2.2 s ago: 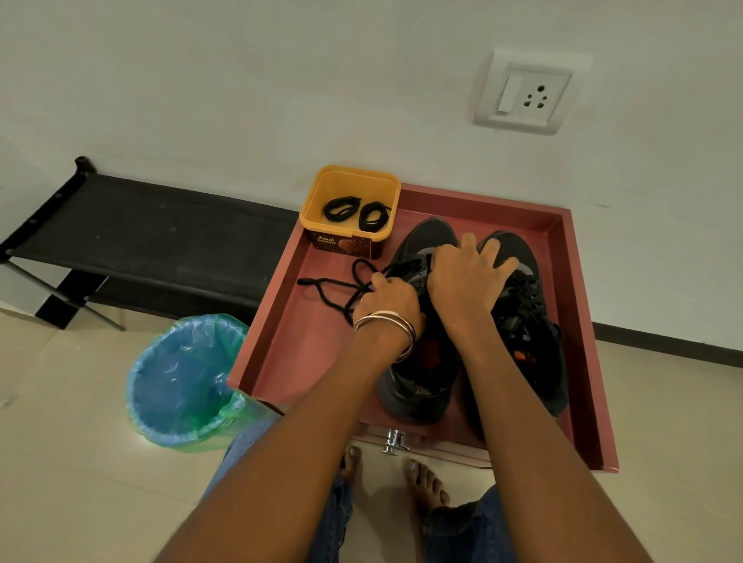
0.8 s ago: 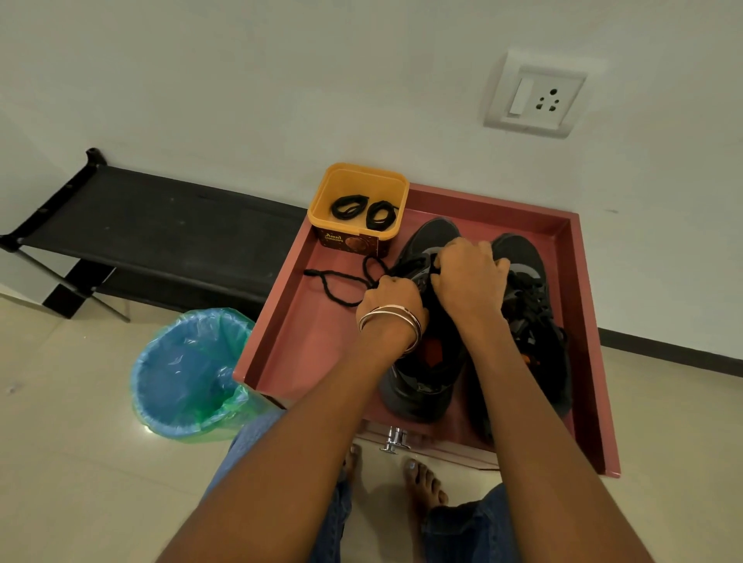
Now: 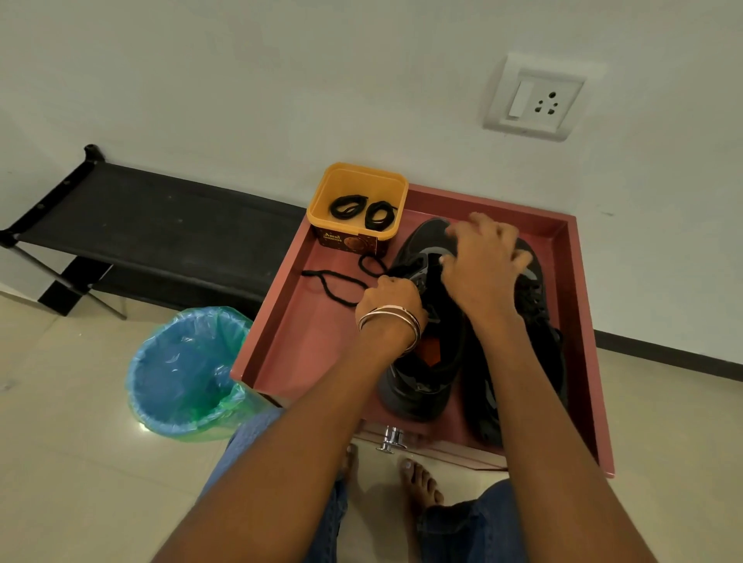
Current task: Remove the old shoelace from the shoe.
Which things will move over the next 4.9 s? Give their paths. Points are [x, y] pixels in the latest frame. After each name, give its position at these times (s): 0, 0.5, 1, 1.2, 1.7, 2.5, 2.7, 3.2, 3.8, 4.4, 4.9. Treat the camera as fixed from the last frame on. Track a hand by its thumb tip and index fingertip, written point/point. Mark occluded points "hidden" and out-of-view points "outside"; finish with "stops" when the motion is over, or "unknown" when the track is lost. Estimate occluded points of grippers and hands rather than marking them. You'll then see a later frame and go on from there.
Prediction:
old black shoelace: [369, 269] [382, 267] [401, 266] [406, 266] [441, 257] [411, 266] [443, 262] [410, 266] [417, 263] [348, 286] [367, 286]
right hand: [448, 257]/[448, 228] [439, 262]/[442, 260] [463, 246]/[479, 217] [439, 278]/[431, 263] [497, 234]/[483, 248] [444, 254]/[447, 266] [480, 262]/[473, 261] [441, 270]/[439, 263] [503, 242]/[490, 253] [439, 282]/[436, 253] [441, 280]/[441, 268]

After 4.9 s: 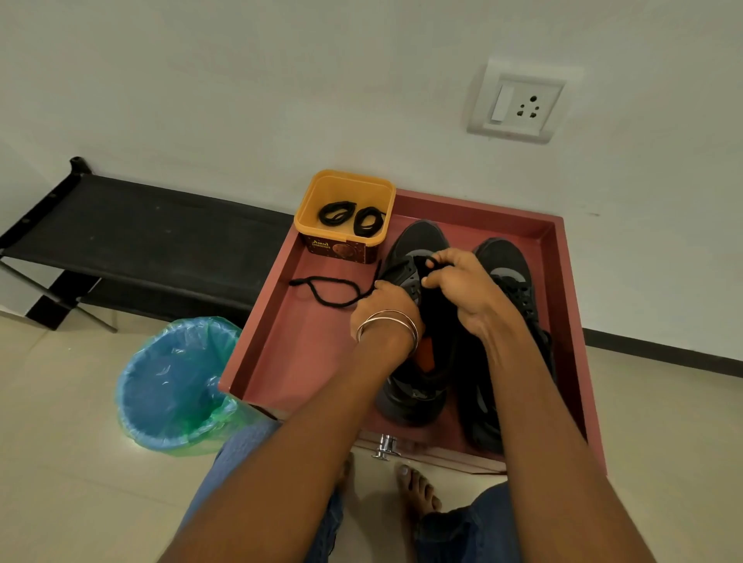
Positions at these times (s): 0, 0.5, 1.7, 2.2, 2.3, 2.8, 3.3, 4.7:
old black shoelace: [354, 294] [403, 262] [418, 253] [406, 256] [394, 261] [431, 244] [432, 250] [451, 275]
left hand: [416, 318]/[374, 288] [403, 311]/[370, 285] [402, 310]/[370, 281] [401, 314]/[368, 275] [401, 315]/[368, 276] [394, 312]/[366, 287] [394, 316]/[365, 287] [387, 317]/[360, 277]
right hand: [428, 286]/[426, 274] [447, 224]/[444, 235] [460, 240]/[447, 242] [435, 235]/[434, 223] [419, 258]/[418, 243] [455, 233]/[443, 233] [427, 243]/[426, 234] [476, 249]/[473, 253]

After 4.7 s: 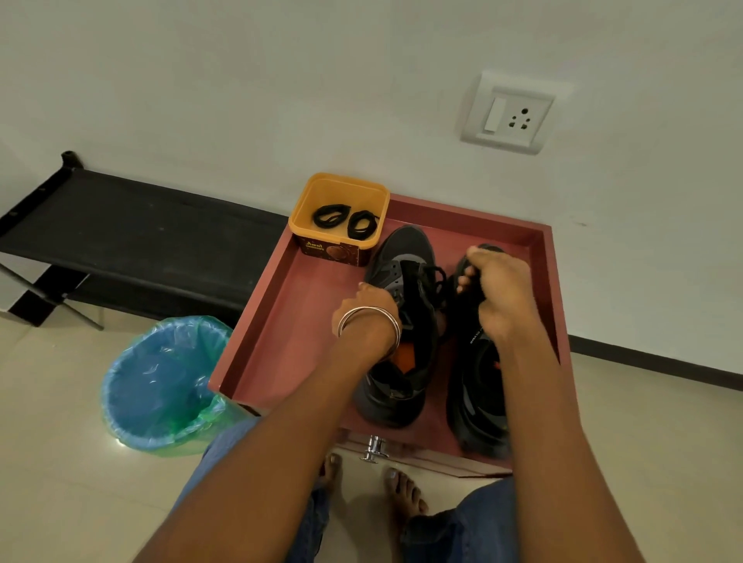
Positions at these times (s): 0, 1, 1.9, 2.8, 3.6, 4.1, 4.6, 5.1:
old black shoelace: [443, 279] [430, 278] [371, 269] [378, 234] [425, 285] [346, 252] [375, 273] [379, 262]
left hand: [380, 318]/[354, 278] [410, 270]/[419, 270] [349, 179]/[371, 215] [364, 217]/[379, 218] [405, 265]/[393, 264] [327, 183]/[341, 186] [375, 208]/[379, 232] [379, 231]/[386, 233]
right hand: [468, 254]/[465, 257] [420, 320]/[425, 317] [422, 315]/[416, 324] [421, 312]/[416, 317] [420, 312]/[418, 312] [424, 313]/[419, 318] [417, 323]/[420, 322] [447, 307]/[439, 292]

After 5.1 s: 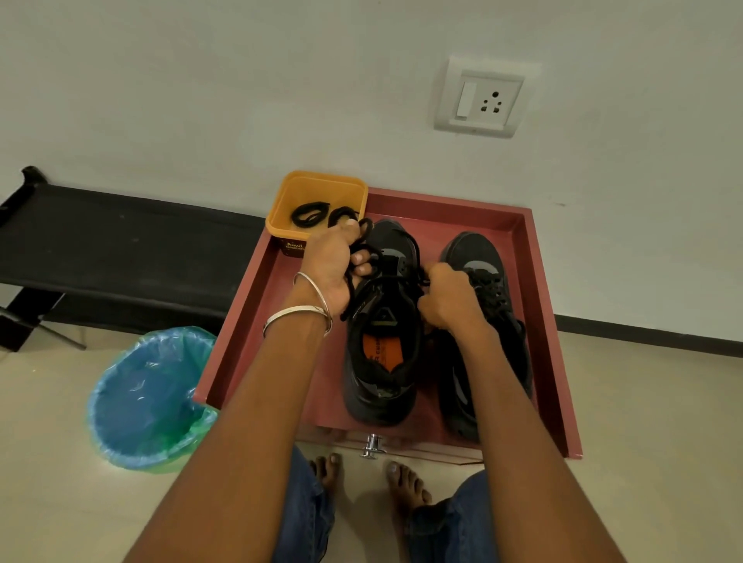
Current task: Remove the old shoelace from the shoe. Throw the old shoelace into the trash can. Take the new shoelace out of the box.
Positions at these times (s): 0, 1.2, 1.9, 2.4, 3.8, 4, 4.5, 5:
old black shoelace: [362, 258] [353, 234] [171, 355] [194, 406] stops
new black shoelace: [310, 214] [310, 214] [310, 214] [310, 214] [292, 214] [293, 179] [406, 200] [433, 262]
left hand: [356, 226]/[363, 228] [286, 189]/[333, 209] [80, 351]/[104, 341] [103, 361]/[129, 373] [273, 213]/[267, 207] [274, 218]/[266, 205] [359, 183]/[366, 172] [463, 284]/[434, 246]
right hand: [433, 298]/[424, 283] [397, 278]/[389, 267] [139, 362]/[123, 360] [154, 364]/[159, 359] [295, 213]/[303, 213] [288, 172]/[297, 179] [409, 180]/[404, 189] [450, 231]/[434, 249]

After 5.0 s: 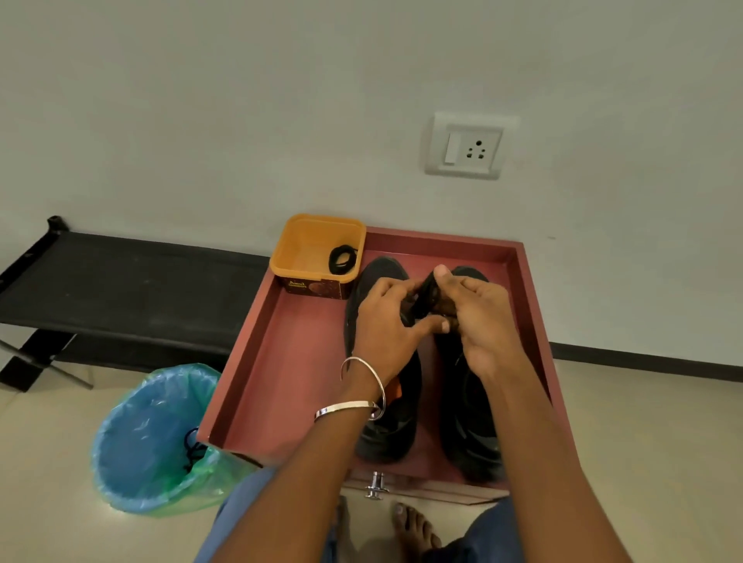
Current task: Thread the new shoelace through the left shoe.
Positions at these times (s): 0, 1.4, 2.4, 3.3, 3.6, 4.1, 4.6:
new black shoelace: [425, 298] [441, 300] [429, 295] [423, 299] [426, 295] [432, 285] [425, 297]
left hand: [453, 319]/[426, 283] [373, 267]/[374, 266] [400, 283]/[403, 266] [393, 267]/[392, 245] [393, 268]/[401, 243] [394, 270]/[393, 250] [371, 261]/[376, 236]
right hand: [438, 269]/[425, 286] [509, 241]/[507, 240] [453, 260]/[454, 257] [423, 278]/[421, 273] [466, 253]/[472, 249] [508, 244]/[506, 242] [467, 271]/[465, 268]

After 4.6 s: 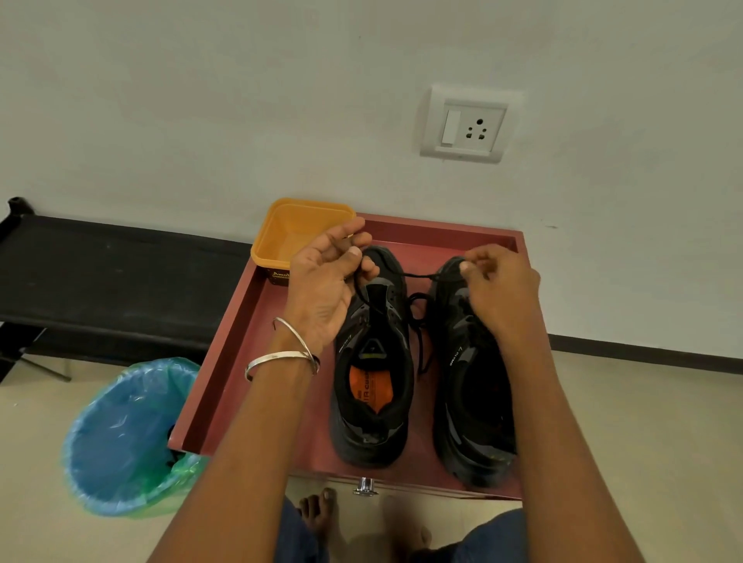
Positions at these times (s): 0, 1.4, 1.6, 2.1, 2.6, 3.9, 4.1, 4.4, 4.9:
new black shoelace: [419, 293] [377, 287] [381, 293] [367, 306] [364, 303] [363, 305] [364, 305] [350, 296] [336, 280]
left hand: [361, 253]/[366, 225] [356, 270]/[352, 264] [381, 306]/[356, 283] [371, 315]/[353, 299] [372, 315]/[359, 297] [354, 298]/[358, 292] [353, 293]/[354, 293] [325, 278]/[334, 280] [290, 211]/[288, 206]
right hand: [465, 264]/[463, 261] [390, 278]/[387, 275] [389, 282]/[387, 284] [369, 299]/[367, 301] [369, 300]/[360, 300] [365, 300]/[367, 310] [369, 300]/[365, 316] [372, 301]/[372, 326] [371, 300]/[370, 318]

